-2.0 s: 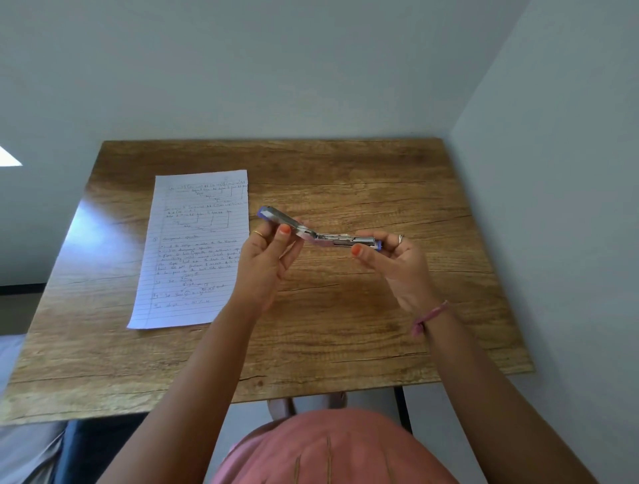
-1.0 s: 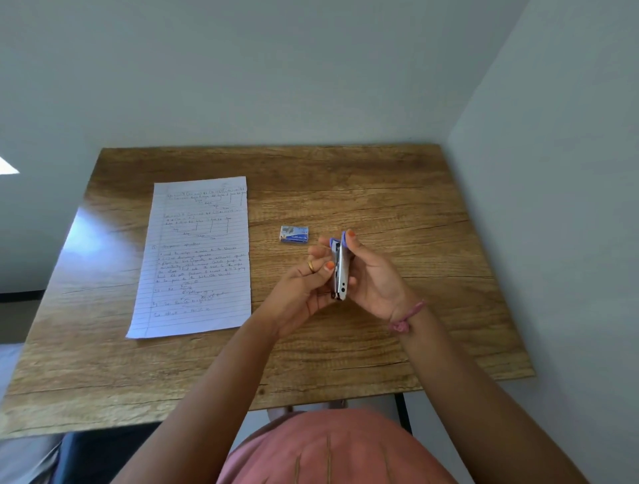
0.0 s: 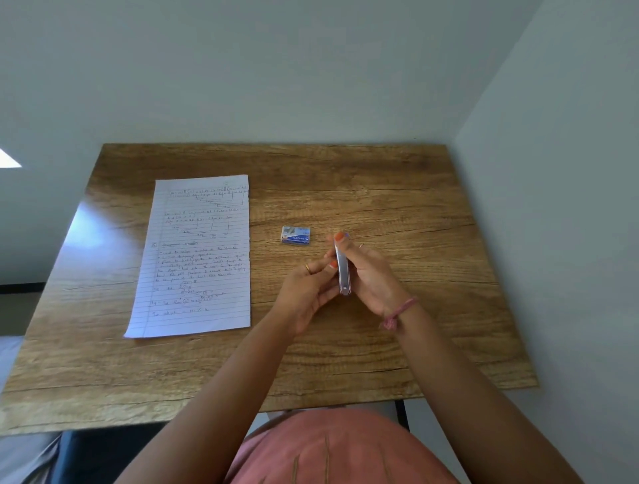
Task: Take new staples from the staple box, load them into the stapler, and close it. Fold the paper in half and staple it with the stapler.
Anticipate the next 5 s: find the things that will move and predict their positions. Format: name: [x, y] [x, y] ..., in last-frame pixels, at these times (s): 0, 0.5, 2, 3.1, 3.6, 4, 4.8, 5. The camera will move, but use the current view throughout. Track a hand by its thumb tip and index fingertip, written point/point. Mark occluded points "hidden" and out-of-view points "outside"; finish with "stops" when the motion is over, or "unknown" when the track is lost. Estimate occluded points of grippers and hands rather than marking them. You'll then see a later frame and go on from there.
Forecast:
silver and blue stapler: [343, 267] [353, 234] [344, 227] [338, 237] stops
small blue staple box: [296, 236] [297, 234] [296, 213] stops
handwritten lined paper: [195, 255] [195, 255] [195, 255] [205, 253] [205, 252] [226, 232] [259, 267] [262, 273]
left hand: [335, 266]/[346, 258] [307, 249]/[301, 228] [236, 218]/[212, 202] [174, 241]/[152, 244] [185, 250]/[158, 239] [183, 232]/[190, 234] [206, 228]/[214, 230] [210, 237]/[223, 238]
right hand: [336, 234]/[323, 245] [333, 233]/[344, 237] [335, 226]/[355, 210] [232, 251]/[253, 242] [234, 261]/[252, 236] [267, 226]/[259, 223] [310, 227]/[301, 223] [316, 227]/[303, 231]

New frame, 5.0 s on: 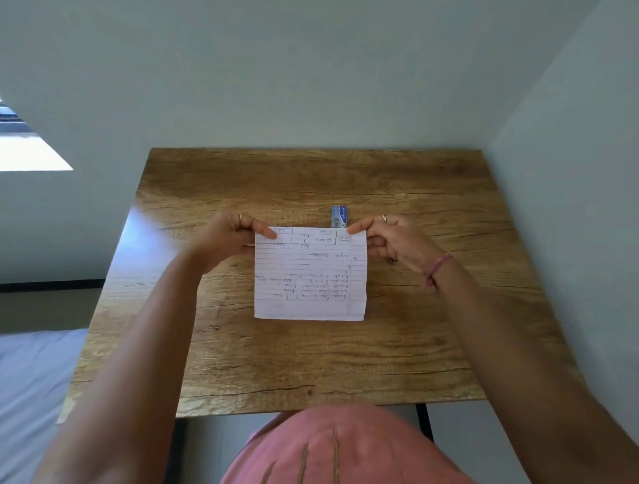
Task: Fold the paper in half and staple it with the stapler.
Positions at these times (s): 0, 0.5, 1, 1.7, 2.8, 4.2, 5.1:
handwritten lined paper: [310, 273] [312, 272] [315, 268] [315, 270] [327, 277] [308, 271] [339, 224]
left hand: [260, 238]/[274, 239] [261, 238]/[270, 231] [284, 235]/[284, 234] [285, 233]/[284, 229] [300, 235]/[296, 232] [281, 231]/[278, 230] [268, 217]/[262, 227]
right hand: [363, 229]/[351, 234] [345, 247]/[354, 227] [345, 245]/[353, 222] [345, 250]/[341, 230] [305, 231]/[309, 234] [361, 227]/[362, 227] [358, 199]/[358, 200]

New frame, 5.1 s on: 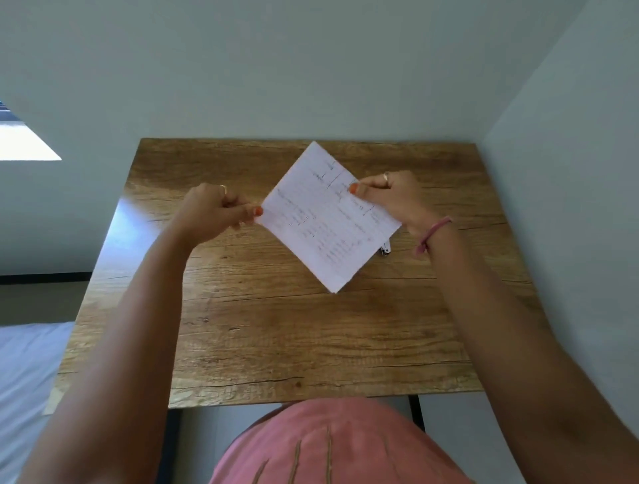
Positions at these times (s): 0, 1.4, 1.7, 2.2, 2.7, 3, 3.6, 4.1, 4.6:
silver and blue stapler: [385, 247] [378, 222] [374, 229] [361, 215] [364, 232] [358, 238] [355, 241] [347, 236] [359, 230]
handwritten lined paper: [329, 217] [304, 165] [301, 161] [320, 145] [338, 150] [337, 152] [341, 159] [344, 181] [336, 177]
left hand: [258, 209]/[252, 218] [306, 213]/[304, 189] [306, 210]/[302, 185] [325, 199]/[320, 173] [333, 207]/[333, 178] [334, 206]/[337, 177] [353, 214]/[339, 179] [330, 195]/[335, 187] [317, 206]/[330, 189]
right hand: [349, 191]/[349, 193] [366, 239]/[376, 223] [366, 240]/[366, 235] [349, 224]/[346, 209] [355, 210]/[339, 217] [349, 214]/[336, 220] [339, 214]/[336, 222] [335, 214]/[329, 220] [355, 210]/[341, 213]

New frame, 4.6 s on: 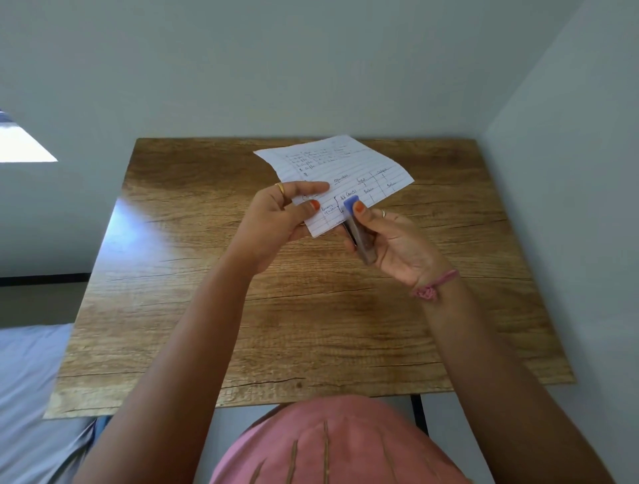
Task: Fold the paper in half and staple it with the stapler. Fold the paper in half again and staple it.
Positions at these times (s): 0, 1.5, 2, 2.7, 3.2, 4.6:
silver and blue stapler: [358, 232] [361, 243] [373, 249] [409, 258] stops
handwritten lined paper: [334, 177] [351, 189] [327, 184] [329, 214] [342, 207] [336, 237]
left hand: [316, 206]/[329, 189] [349, 208]/[349, 199] [296, 190]/[303, 182] [294, 183]/[300, 185] [303, 214]/[305, 205] [281, 214]/[297, 217]
right hand: [354, 210]/[340, 213] [340, 206]/[333, 208] [355, 253]/[360, 238] [393, 196]/[389, 202] [367, 215]/[369, 207] [373, 217]/[375, 223]

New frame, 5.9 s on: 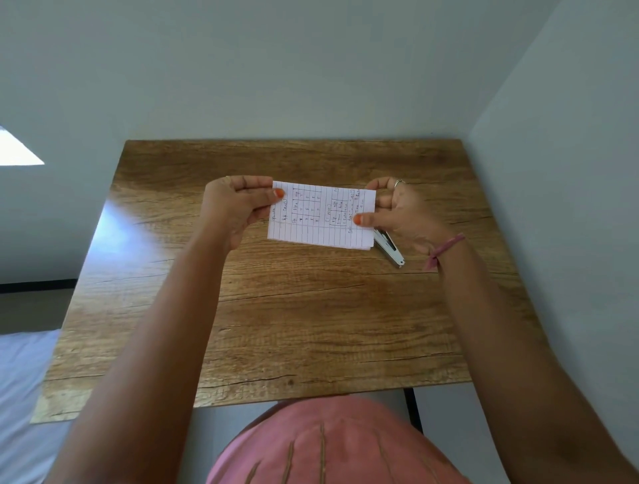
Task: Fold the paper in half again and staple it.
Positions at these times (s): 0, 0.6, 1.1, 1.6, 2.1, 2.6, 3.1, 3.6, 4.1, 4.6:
handwritten lined paper: [321, 215] [333, 239] [332, 234] [304, 212] [294, 221] [312, 213] [308, 224] [317, 228] [315, 233] [316, 226]
left hand: [282, 192]/[273, 183] [299, 206]/[293, 194] [302, 185]/[301, 196] [267, 152]/[265, 164] [274, 155]/[274, 161] [285, 163]/[300, 188] [306, 246]/[306, 237] [314, 247]/[312, 240] [311, 196]/[310, 192] [305, 182]/[306, 179]
right hand: [354, 221]/[364, 195] [302, 202]/[303, 203] [303, 195]/[307, 195] [322, 197]/[322, 201] [353, 210]/[354, 218] [329, 192]/[327, 189] [358, 184]/[356, 181] [344, 207]/[343, 190] [346, 205]/[345, 191] [347, 191]/[341, 175]

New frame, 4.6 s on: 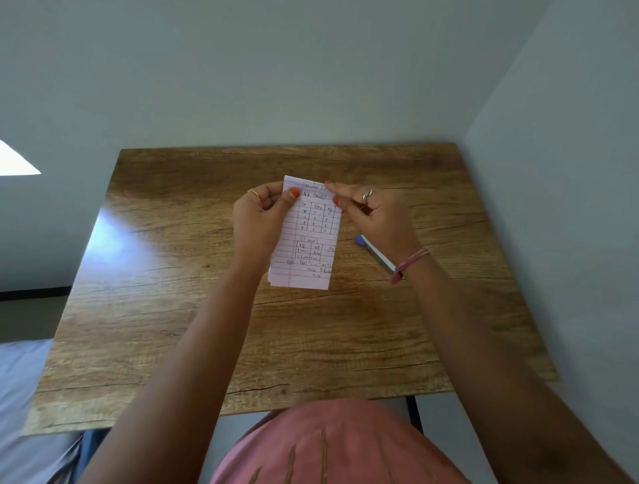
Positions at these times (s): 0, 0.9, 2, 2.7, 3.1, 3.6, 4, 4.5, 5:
silver and blue stapler: [375, 252] [375, 252] [375, 252] [375, 252] [375, 252] [372, 235] [360, 218] [355, 229] [350, 242]
handwritten lined paper: [307, 234] [297, 240] [302, 244] [308, 196] [299, 219] [295, 217] [303, 223] [298, 231] [295, 236]
left hand: [294, 190]/[297, 186] [288, 197]/[289, 194] [299, 183]/[299, 184] [284, 195]/[258, 183] [300, 219]/[304, 201] [307, 211]/[304, 198] [320, 214]/[322, 185] [320, 228]/[332, 198] [316, 233]/[329, 200]
right hand: [337, 199]/[331, 183] [326, 203]/[329, 197] [322, 228]/[320, 230] [330, 238]/[331, 231] [316, 257]/[319, 253] [362, 244]/[375, 224] [364, 210]/[347, 210] [354, 214]/[344, 223] [347, 218]/[336, 220]

